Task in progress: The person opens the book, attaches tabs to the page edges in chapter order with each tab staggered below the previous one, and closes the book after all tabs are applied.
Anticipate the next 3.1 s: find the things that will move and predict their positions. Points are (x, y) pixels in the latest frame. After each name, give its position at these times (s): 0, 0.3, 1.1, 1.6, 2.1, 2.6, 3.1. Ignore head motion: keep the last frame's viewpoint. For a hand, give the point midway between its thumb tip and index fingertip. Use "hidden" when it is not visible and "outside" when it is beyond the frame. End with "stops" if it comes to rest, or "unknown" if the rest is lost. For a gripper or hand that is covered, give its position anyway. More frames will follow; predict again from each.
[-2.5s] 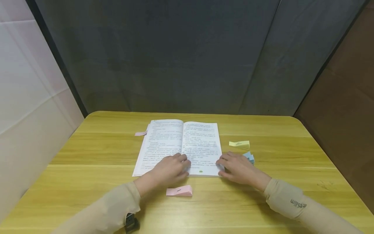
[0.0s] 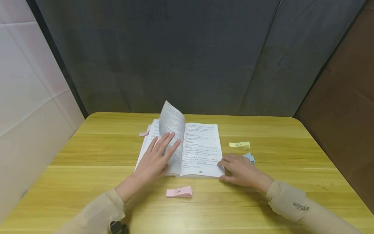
left hand: (165, 151) (162, 152) (172, 163) (181, 172) (180, 170) (179, 168) (178, 165)

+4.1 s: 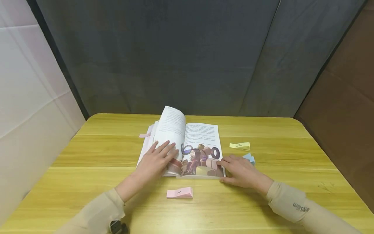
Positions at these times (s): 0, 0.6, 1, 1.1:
left hand: (165, 156) (179, 171) stops

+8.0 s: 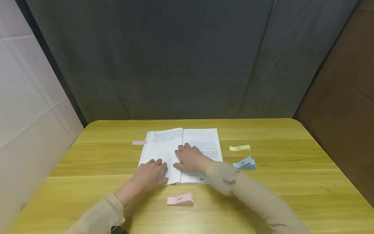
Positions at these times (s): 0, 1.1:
right hand: (167, 157) (168, 166)

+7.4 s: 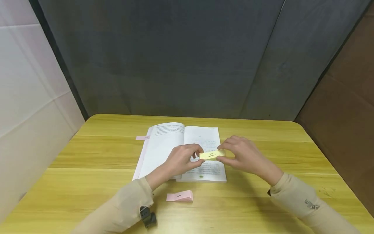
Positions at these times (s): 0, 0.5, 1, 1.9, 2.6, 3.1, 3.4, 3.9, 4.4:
yellow sticky tab pad: (212, 155) (210, 160) (211, 161) (211, 162) (210, 165) (208, 164) (208, 164) (206, 165) (218, 189)
single yellow sticky tab: hidden hidden hidden hidden (206, 163) (204, 162) (204, 158) (214, 150) (221, 147)
left hand: (195, 157) (193, 161) (194, 162) (195, 163) (195, 166) (194, 164) (192, 165) (189, 167) (199, 187)
right hand: (209, 154) (208, 158) (209, 155) (210, 156) (204, 158) (202, 157) (203, 155) (215, 147) (222, 145)

